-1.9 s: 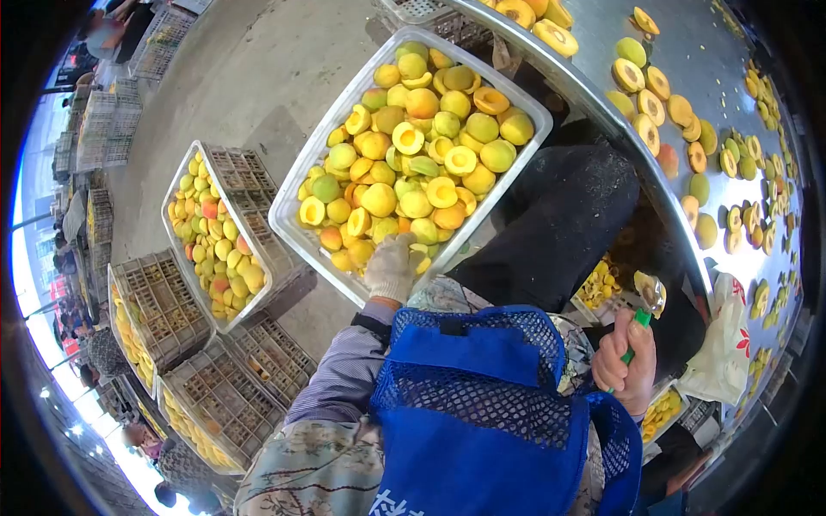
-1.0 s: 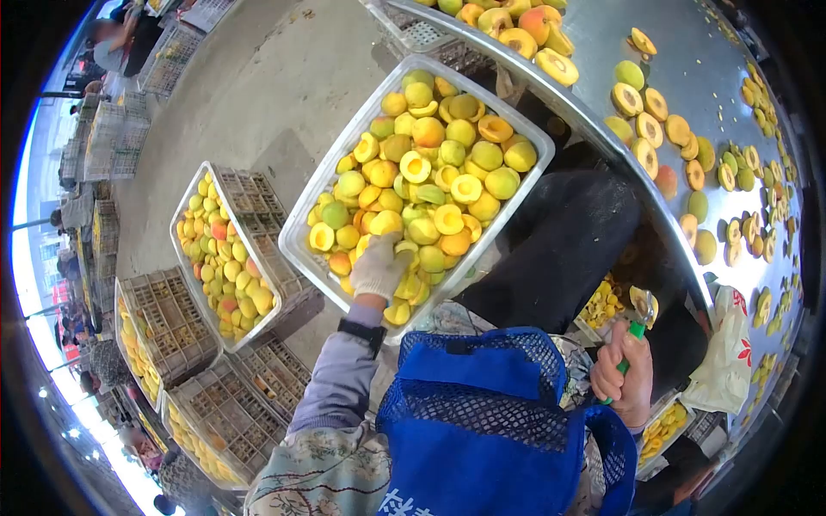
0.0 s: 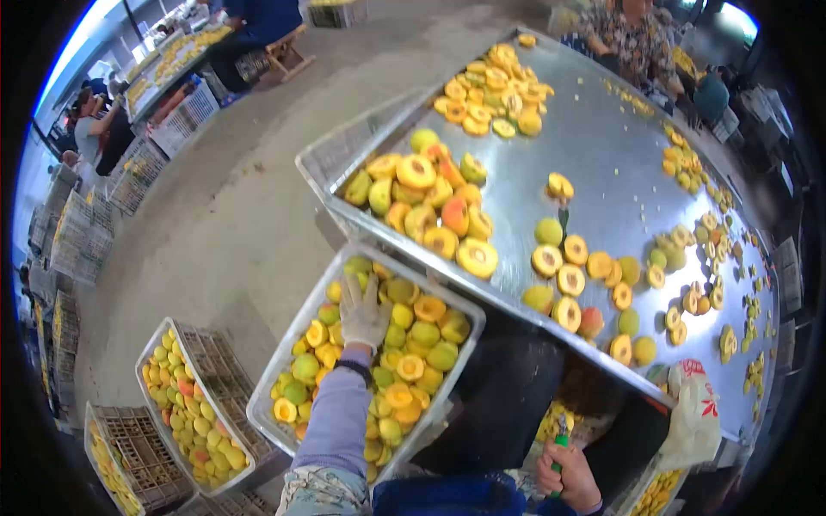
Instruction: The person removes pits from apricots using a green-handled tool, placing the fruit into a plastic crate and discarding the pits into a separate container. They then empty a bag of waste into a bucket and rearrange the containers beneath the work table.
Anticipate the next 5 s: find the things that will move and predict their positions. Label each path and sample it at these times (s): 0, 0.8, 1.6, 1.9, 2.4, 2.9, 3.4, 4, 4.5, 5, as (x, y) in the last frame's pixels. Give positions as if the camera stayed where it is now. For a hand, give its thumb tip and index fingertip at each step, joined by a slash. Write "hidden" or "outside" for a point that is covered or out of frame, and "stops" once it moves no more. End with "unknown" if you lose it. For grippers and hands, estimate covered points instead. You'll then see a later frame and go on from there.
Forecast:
green-handled pitting tool: (561, 441) (554, 441) (569, 442) (576, 459) (587, 442) (578, 463) (610, 456) (656, 367) stops
white plastic bag with red print: (692, 413) (692, 413) (692, 413) (692, 413) (692, 413) (692, 413) (692, 413) (692, 413) (698, 423) (709, 429)
left hand: (389, 304)/(371, 277) (384, 393)/(357, 369) (378, 424)/(361, 401) (518, 441)/(526, 404) (630, 468)/(650, 432) (622, 475)/(630, 458) (635, 455)/(648, 421) (647, 430)/(655, 398) (690, 429)/(727, 404) (719, 428)/(729, 416)
right hand: (551, 443)/(550, 465) (543, 451)/(542, 472) (548, 454)/(548, 471) (564, 476)/(560, 495) (594, 472)/(595, 460) (593, 483)/(591, 473) (623, 466)/(625, 458) (667, 380)/(675, 373) (663, 454)/(674, 453) (701, 421)/(722, 416)

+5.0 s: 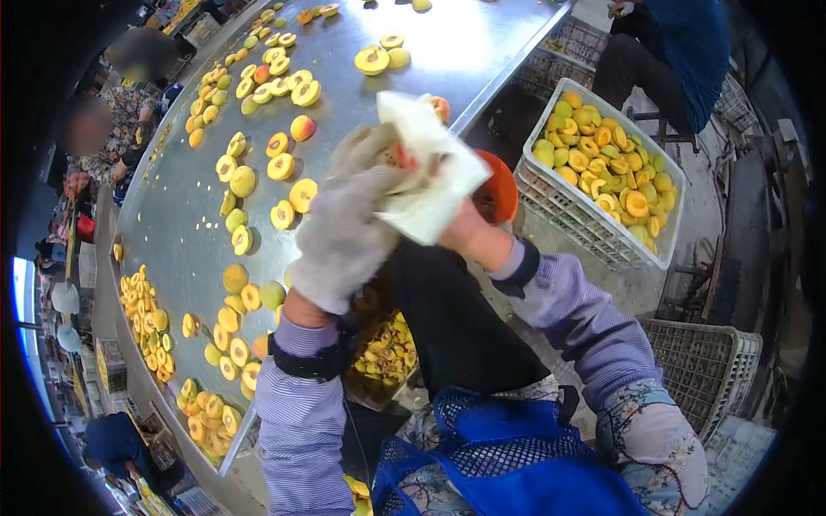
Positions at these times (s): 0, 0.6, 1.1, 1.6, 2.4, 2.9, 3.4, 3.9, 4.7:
white plastic bag with red print: (429, 168) (531, 163) (475, 189) (471, 232) (453, 206) stops
work glove with blue cuff: hidden hidden hidden hidden hidden (497, 235) (497, 233) (387, 299) (323, 385)
left hand: (390, 198)/(384, 154) (300, 286)/(292, 266) (286, 315)/(277, 306) (288, 312)/(284, 303) (290, 311)/(285, 302) (291, 308)/(289, 302) (289, 311)/(287, 303) (401, 354)/(382, 325) (307, 399)/(318, 375)
right hand: (386, 217)/(401, 150) (523, 160)/(528, 131) (469, 200)/(468, 188) (462, 213)/(460, 204) (467, 207)/(470, 205) (494, 222)/(510, 210) (507, 215)/(491, 207) (415, 279)/(387, 262) (336, 397)/(342, 385)

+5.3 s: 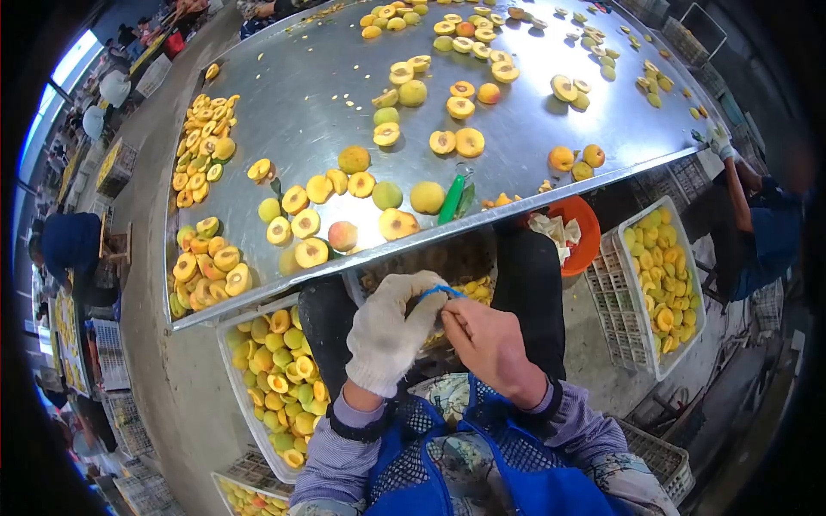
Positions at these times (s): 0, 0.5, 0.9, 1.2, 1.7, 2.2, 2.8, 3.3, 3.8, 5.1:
work glove with blue cuff: (436, 299) (443, 292) (438, 309) (431, 331) hidden hidden hidden hidden hidden hidden
orange apricot half: (259, 170) (259, 170) (259, 170) (259, 170) (259, 170) (259, 170) (259, 170) (259, 170) (268, 170) (394, 256)
left hand: (438, 299)/(430, 291) (473, 343)/(461, 335) (476, 353)/(469, 342) (496, 381)/(485, 368) (485, 375)/(473, 358) (487, 409)/(479, 385) (493, 409)/(489, 388) (276, 213)/(274, 212) (272, 175)/(265, 164) (373, 258)/(371, 244)
right hand: (445, 324)/(449, 313) (459, 291)/(444, 293) (442, 335)/(433, 310) (426, 357)/(387, 331) (437, 252)/(356, 272) (396, 315)/(357, 338) (388, 293)/(371, 269) (424, 207)/(408, 213) (423, 229)/(409, 228) (403, 263)/(391, 257)

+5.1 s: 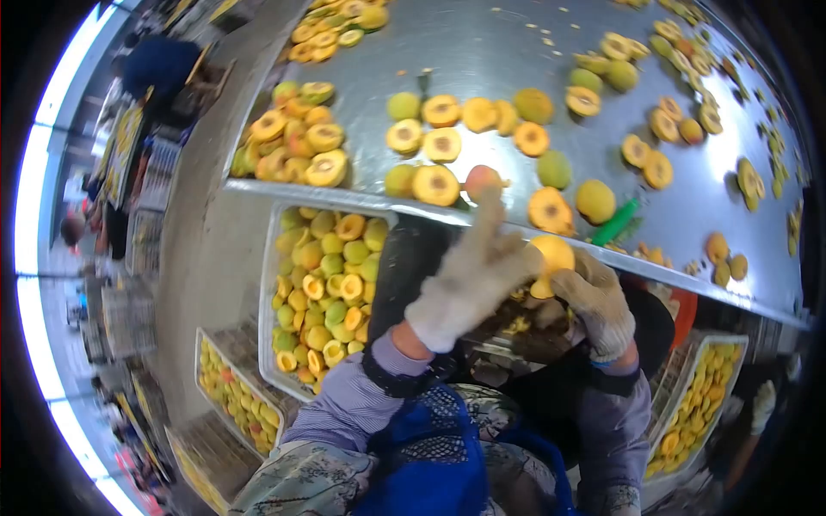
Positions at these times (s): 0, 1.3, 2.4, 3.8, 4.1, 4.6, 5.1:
small green apricot half: (404, 107) (410, 106) hidden outside stops
apricot half with pit: (404, 137) (404, 137) (404, 137) (416, 122) (421, 91) (435, 15) (435, 15)
orange-green apricot half: (533, 106) (533, 106) (533, 106) (533, 106) (533, 106) (533, 106) (538, 88)
left hand: (530, 256)/(528, 228) (409, 117)/(415, 89) (537, 207)/(529, 231) (415, 150)/(420, 104) (430, 113)/(433, 71) (501, 117)/(518, 98) (543, 142)/(547, 125)
right hand: (557, 280)/(538, 255) (548, 254)/(531, 243) (549, 250)/(544, 210) (569, 238)/(547, 236) (568, 239)/(548, 233) (563, 242)/(544, 239) (564, 246)/(544, 240)

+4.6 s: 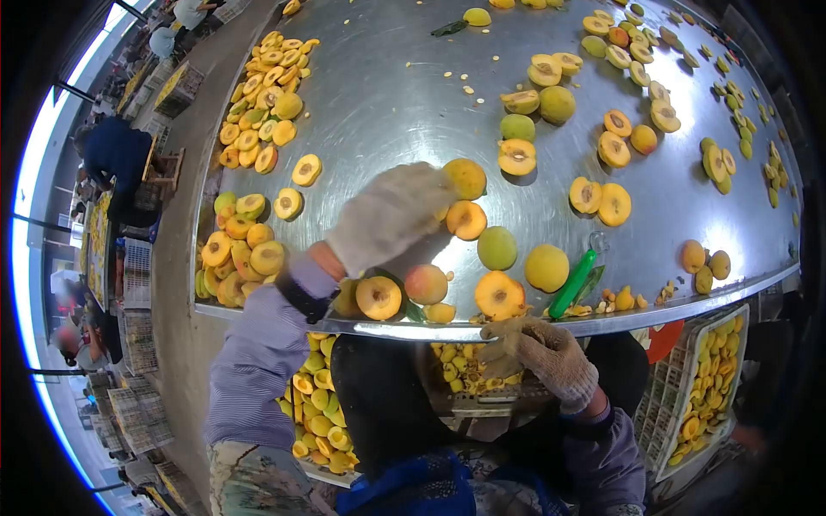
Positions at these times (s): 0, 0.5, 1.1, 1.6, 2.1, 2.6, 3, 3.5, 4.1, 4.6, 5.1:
green-handled pitting tool: (573, 283) (573, 283) (573, 283) (573, 283) (573, 283) (573, 283) (573, 283) (573, 283) (573, 283) (573, 283) (588, 263)
orange-green apricot half: (465, 178) (463, 157) (471, 162) (477, 166) stops
apricot half with pit: (466, 219) (461, 218) (459, 117) (372, 180) hidden hidden hidden hidden hidden hidden hidden
large apricot half with pit: (378, 297) (378, 297) (378, 297) (378, 297) (378, 297) (384, 297) (380, 272) (337, 233) hidden hidden hidden
yellow-green apricot half: (347, 297) (347, 297) (347, 297) (347, 297) (347, 297) (347, 297) (347, 297) (355, 294) (349, 242) (312, 254) (312, 254)
red-blushed apricot half: (426, 284) (426, 284) (426, 284) (426, 284) (426, 284) (426, 284) (426, 284) (426, 284) (426, 284) (435, 286) (403, 266)
left hand: (424, 217)/(439, 189) (475, 230)/(477, 206) (453, 92)/(470, 95) (387, 193)/(392, 183) (297, 194)/(288, 191) (386, 309)/(389, 265) (387, 278)/(379, 242) (368, 300)/(340, 273) (364, 249)/(362, 214) (436, 304)/(453, 266) (416, 277)/(417, 247)
right hand: (510, 342)/(492, 336) (510, 347)/(492, 338) (507, 352)/(492, 343) (503, 360)/(494, 350) (506, 347)/(493, 338) (509, 348)/(497, 341) (508, 347)/(492, 339) (507, 348)/(490, 343) (510, 351)/(494, 346) (543, 331)/(523, 330) (618, 298)/(591, 289)

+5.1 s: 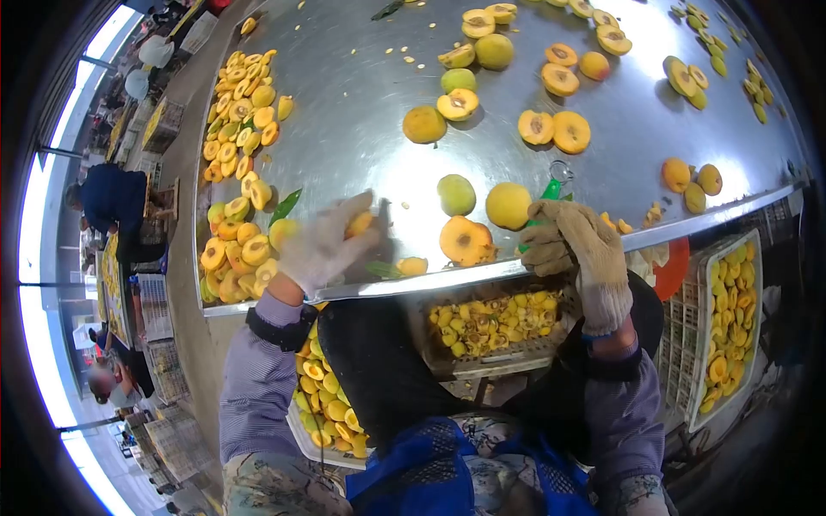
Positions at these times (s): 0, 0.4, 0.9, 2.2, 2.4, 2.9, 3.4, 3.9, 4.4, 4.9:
green-handled pitting tool: (551, 193) (550, 194) (554, 187) (597, 197) (600, 192) (592, 200) (586, 208) (581, 215) (570, 212) (572, 213)
red-blushed apricot half: (359, 224) (302, 261) (302, 261) hidden hidden hidden hidden hidden hidden hidden
large ragged apricot half: (466, 241) (481, 240) (283, 142) hidden hidden hidden hidden hidden hidden hidden
green apricot half: (456, 195) (456, 195) (456, 195) (348, 219) (315, 219) hidden hidden hidden hidden hidden
red and orange apricot: (594, 66) (594, 66) (594, 66) (594, 66) (594, 66) (594, 66) (594, 66) (594, 66) (594, 66) (558, 141)
left hand: (371, 232)/(372, 207) (467, 257)/(478, 214) (297, 144)/(276, 133) (379, 235)/(378, 204) (475, 199)/(480, 155) (579, 166)/(586, 122) (401, 73)/(381, 28) (527, 86)/(516, 53) (521, 113)/(517, 74) (559, 168)/(566, 121)
right hand: (570, 211)/(544, 210) (578, 203)/(551, 203) (571, 195)/(547, 199) (589, 207)/(594, 195) (594, 204)/(598, 193) (592, 207)/(597, 199) (589, 212)/(596, 199) (581, 207)/(592, 195) (579, 213)/(588, 210) (578, 215)/(586, 204)

